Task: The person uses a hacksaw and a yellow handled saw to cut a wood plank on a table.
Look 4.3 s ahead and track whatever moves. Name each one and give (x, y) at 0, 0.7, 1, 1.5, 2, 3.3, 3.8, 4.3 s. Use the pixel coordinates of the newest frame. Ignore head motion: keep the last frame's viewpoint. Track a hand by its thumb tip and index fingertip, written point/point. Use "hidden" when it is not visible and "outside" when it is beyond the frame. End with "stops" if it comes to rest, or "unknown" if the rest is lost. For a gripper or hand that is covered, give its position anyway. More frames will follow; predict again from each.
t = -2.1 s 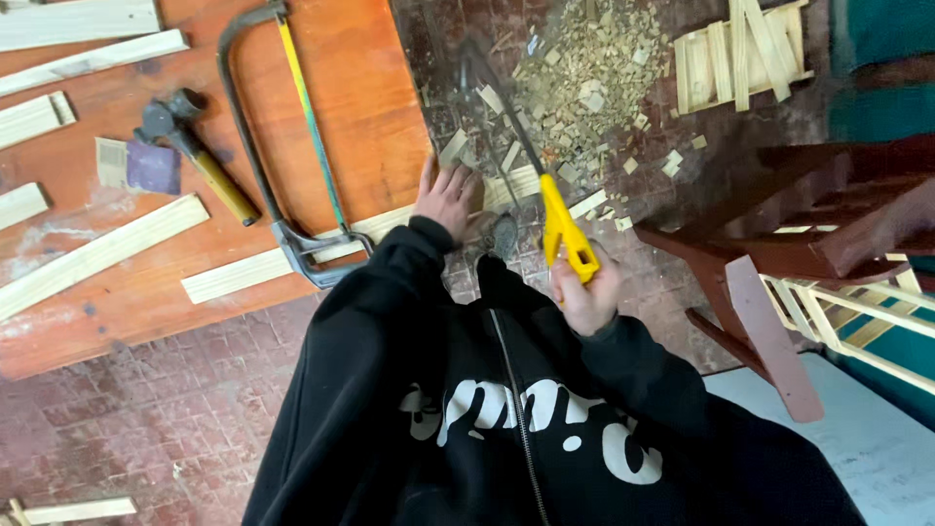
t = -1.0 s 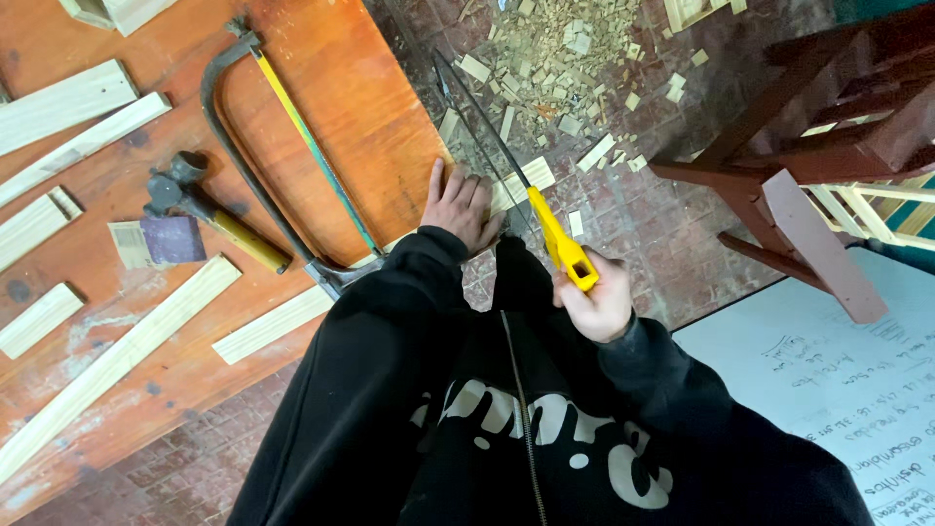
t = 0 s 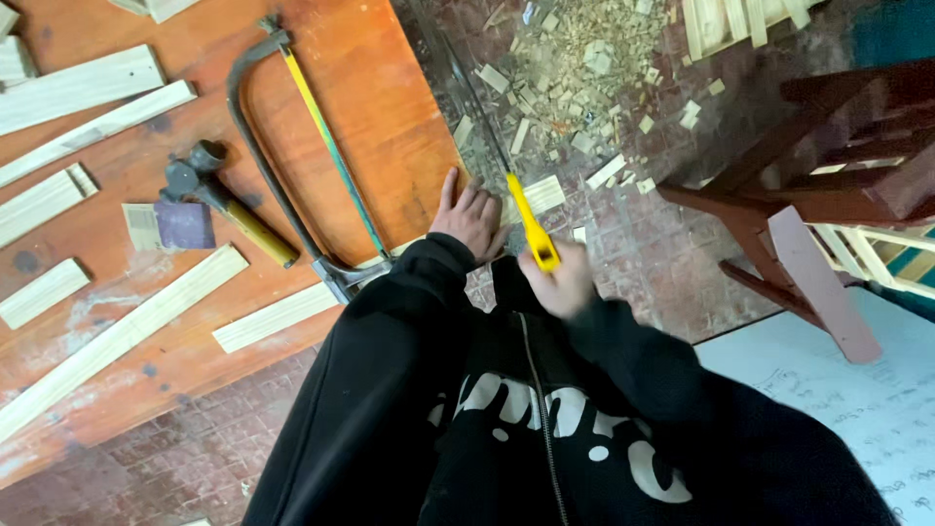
yellow-handled hacksaw: (510, 175) (516, 203) (497, 166) (496, 164) (507, 173) (514, 180) (502, 161) (520, 176)
pale wood plank: (394, 257) (389, 264) (387, 261) (387, 266) (387, 264) (381, 271) stops
right hand: (524, 256)/(534, 269) (532, 293)/(545, 307) (517, 248)/(527, 260) (520, 241)/(530, 253) (532, 253)/(542, 266) (539, 265)/(543, 281) (523, 238)/(529, 246) (542, 250)/(545, 270)

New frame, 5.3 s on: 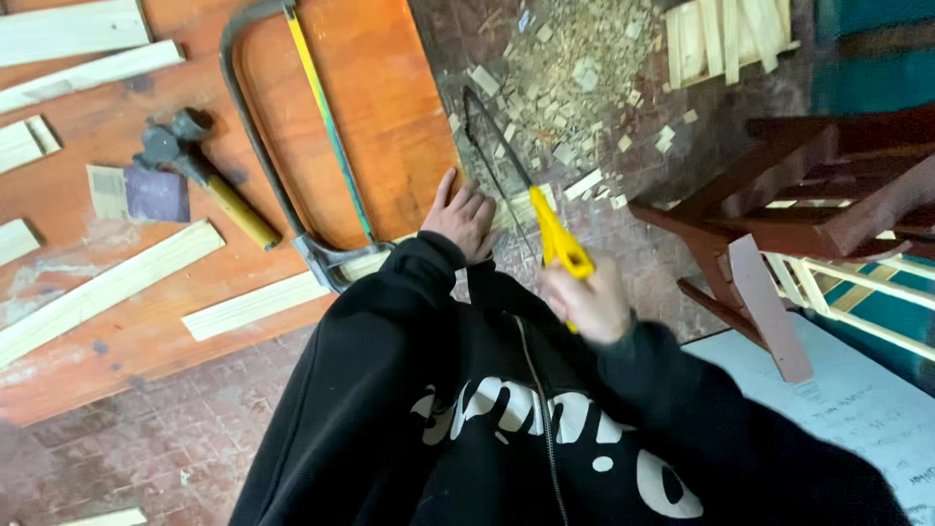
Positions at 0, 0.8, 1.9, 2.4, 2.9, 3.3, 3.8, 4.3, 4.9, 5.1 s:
yellow-handled hacksaw: (533, 188) (537, 200) (537, 233) (530, 183) (555, 251) (544, 222) (540, 212) (522, 192) (521, 183) (514, 173)
right hand: (542, 275)/(548, 287) (546, 286)/(552, 301) (549, 313)/(558, 332) (531, 259)/(538, 271) (553, 336)/(558, 346) (541, 303)/(545, 315) (546, 292)/(548, 308) (525, 275)/(532, 279) (535, 260)/(538, 272) (523, 253)/(529, 268)

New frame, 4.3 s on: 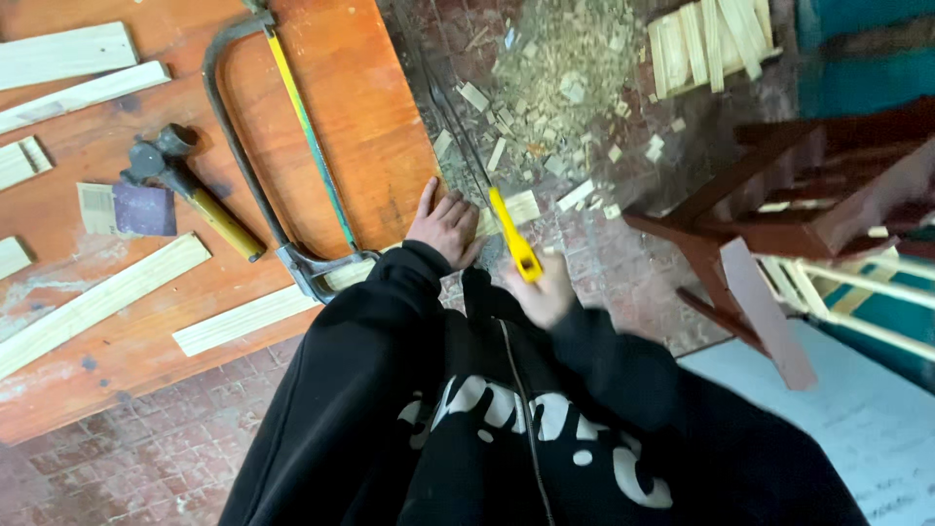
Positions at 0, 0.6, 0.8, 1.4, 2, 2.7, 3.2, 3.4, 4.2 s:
yellow-handled hacksaw: (492, 188) (491, 177) (487, 170) (516, 216) (493, 216) (379, 167) (344, 173) (336, 166) (318, 153)
gray metal hacksaw: (278, 156) (278, 156) (278, 156) (278, 156) (278, 156) (309, 171) (227, 180) (153, 168) (400, 154)
left hand: (491, 236)/(475, 211) (487, 234)/(473, 211) (486, 235)/(474, 213) (485, 235)/(474, 208) (482, 251)/(475, 203) (317, 255)/(297, 250) (223, 271)/(217, 267) (178, 288)/(170, 284) (397, 252)/(379, 243)
right hand: (504, 273)/(511, 278) (510, 257)/(513, 268) (499, 251)/(506, 265) (534, 300)/(538, 320) (512, 323)/(521, 340) (392, 271)/(409, 274) (347, 286)/(358, 286) (333, 291)/(338, 279) (402, 320)/(401, 296)

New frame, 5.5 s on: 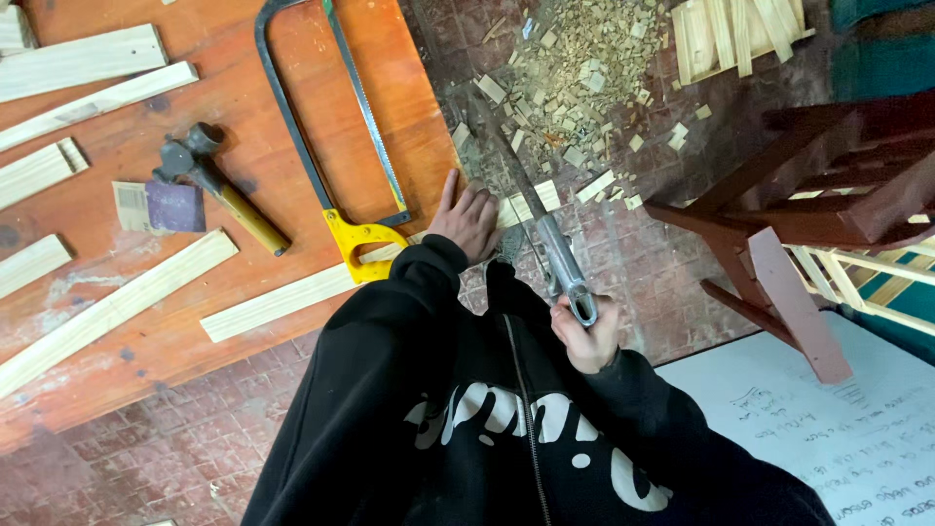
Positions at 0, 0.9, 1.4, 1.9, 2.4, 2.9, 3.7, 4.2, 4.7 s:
gray metal hacksaw: (541, 216) (530, 205) (519, 189) (526, 197) (527, 193) (510, 165) (517, 181) (517, 172) (527, 187)
right hand: (553, 307)/(553, 316) (546, 295)/(547, 309) (535, 278)/(534, 288) (543, 290)/(543, 293) (542, 286)/(539, 288) (525, 254)/(521, 256) (527, 273)/(530, 278) (534, 250)/(532, 265) (543, 278)/(540, 281)

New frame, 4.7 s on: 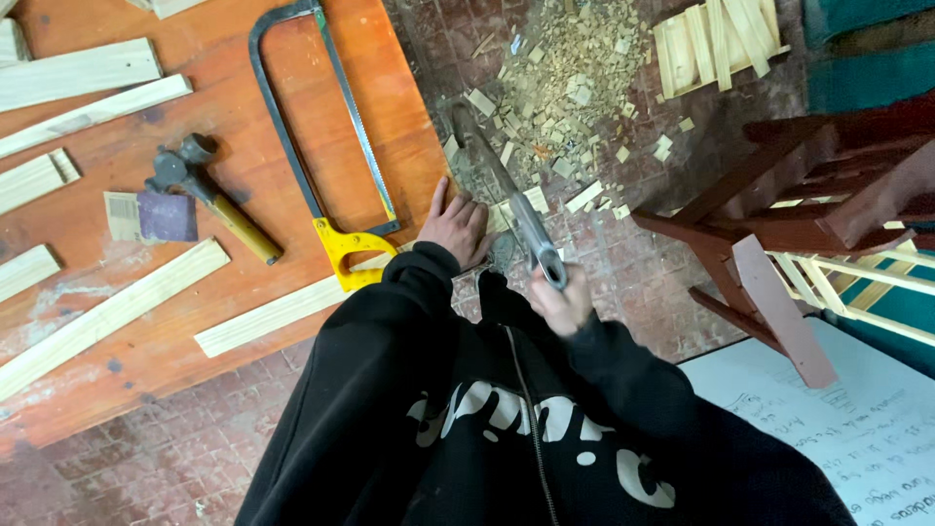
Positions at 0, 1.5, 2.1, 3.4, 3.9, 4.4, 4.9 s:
gray metal hacksaw: (514, 194) (511, 185) (526, 203) (515, 186) (503, 174) (498, 161) (517, 195)
right hand: (532, 283)/(528, 287) (528, 275)/(524, 276) (545, 298)/(543, 304) (538, 275)/(538, 285) (523, 256)/(524, 265) (512, 238)/(512, 248) (532, 287)/(530, 294)

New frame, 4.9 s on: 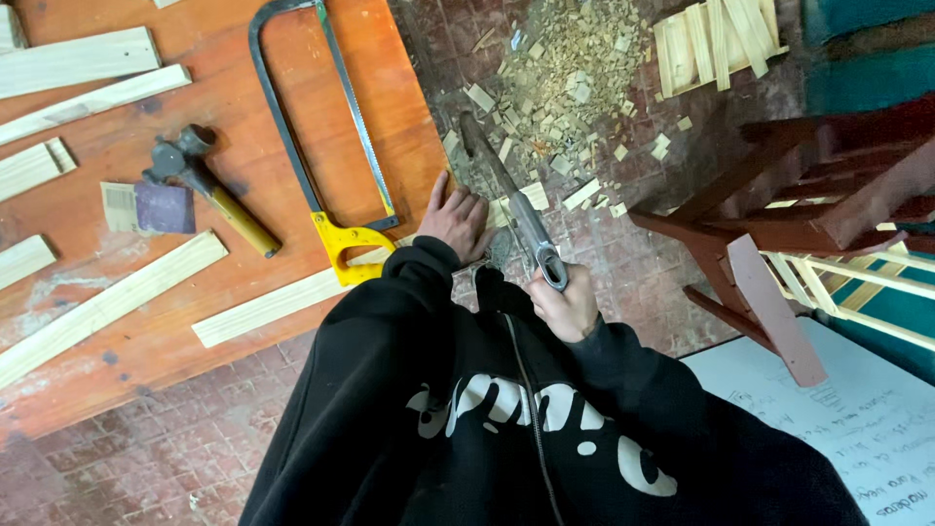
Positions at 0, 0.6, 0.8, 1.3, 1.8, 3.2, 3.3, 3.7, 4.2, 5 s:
gray metal hacksaw: (516, 194) (513, 189) (516, 184) (514, 179) (501, 168) (523, 180) (519, 179) (518, 184) (501, 165) (526, 190)
right hand: (530, 286)/(528, 293) (532, 280)/(529, 287) (528, 273)/(530, 279) (526, 262)/(527, 265) (513, 245)/(516, 257) (538, 261)/(536, 268) (535, 264)/(534, 270) (533, 272)/(530, 280) (512, 242)/(513, 245) (547, 270)/(544, 278)

